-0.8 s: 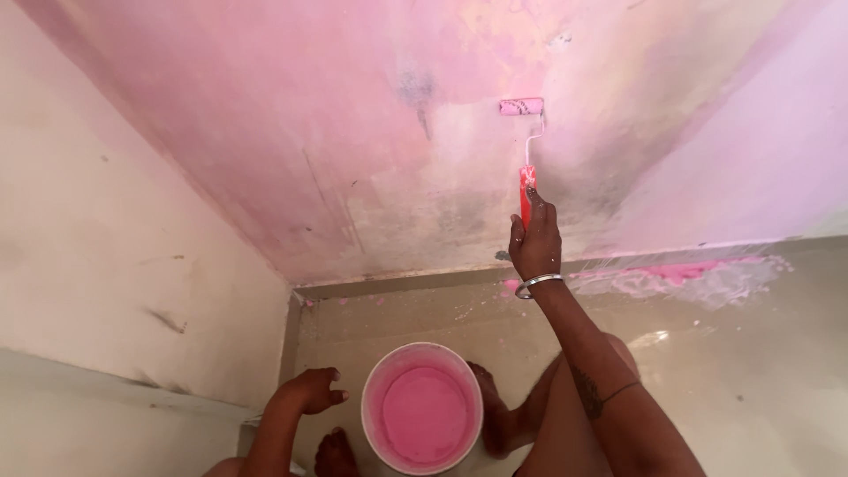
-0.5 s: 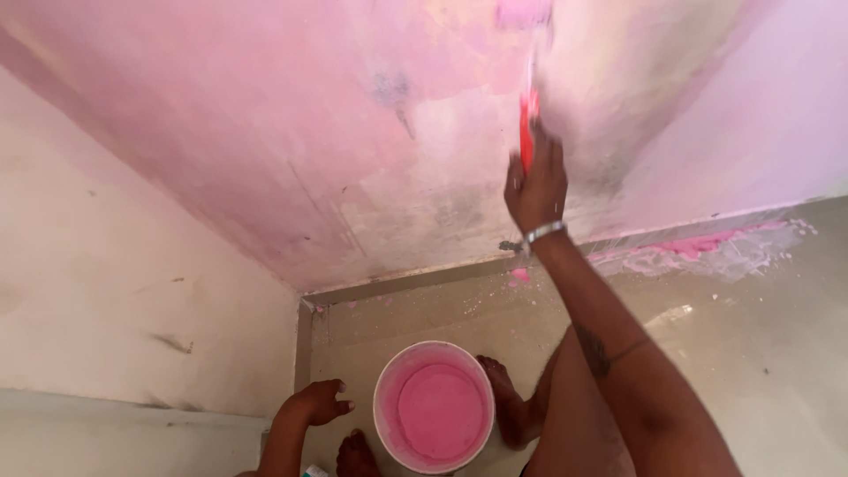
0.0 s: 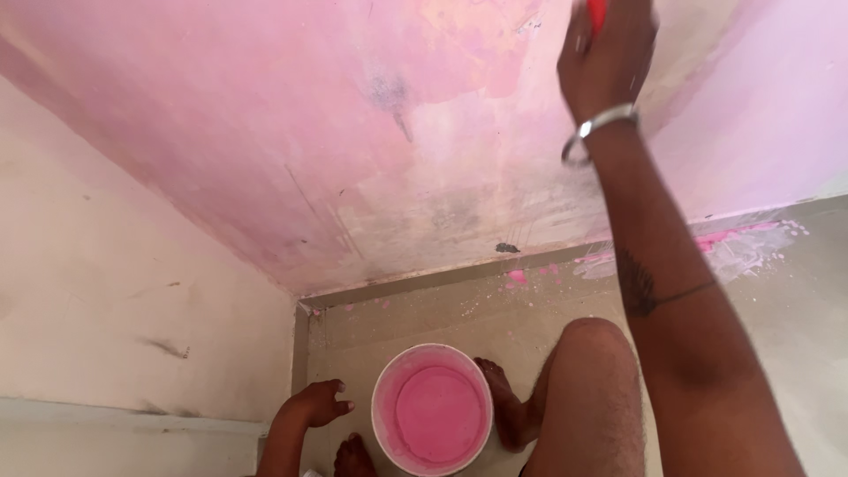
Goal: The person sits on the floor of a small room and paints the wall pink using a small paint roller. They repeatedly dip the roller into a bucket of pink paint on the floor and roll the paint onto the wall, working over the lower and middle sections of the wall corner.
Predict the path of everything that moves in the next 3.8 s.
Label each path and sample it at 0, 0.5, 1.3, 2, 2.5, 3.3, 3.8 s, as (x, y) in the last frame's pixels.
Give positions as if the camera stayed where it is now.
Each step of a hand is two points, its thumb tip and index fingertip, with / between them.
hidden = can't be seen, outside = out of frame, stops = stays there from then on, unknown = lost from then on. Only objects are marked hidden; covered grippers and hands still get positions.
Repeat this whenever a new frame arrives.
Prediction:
small paint roller with red handle: (598, 11) (536, 140) outside (564, 108) (547, 155) (551, 138) (538, 156)
left hand: (352, 405)/(339, 387) (352, 410)/(339, 394) (298, 317)/(278, 302) (381, 393)/(375, 405) (378, 386)/(370, 406) (368, 396)/(361, 401) (366, 401)/(359, 403)
right hand: (582, 15)/outside (526, 196)/(536, 177) (616, 24)/outside (547, 171)/(565, 139) (537, 208)/(552, 179) (535, 190)/(555, 160) (520, 209)/(539, 180)

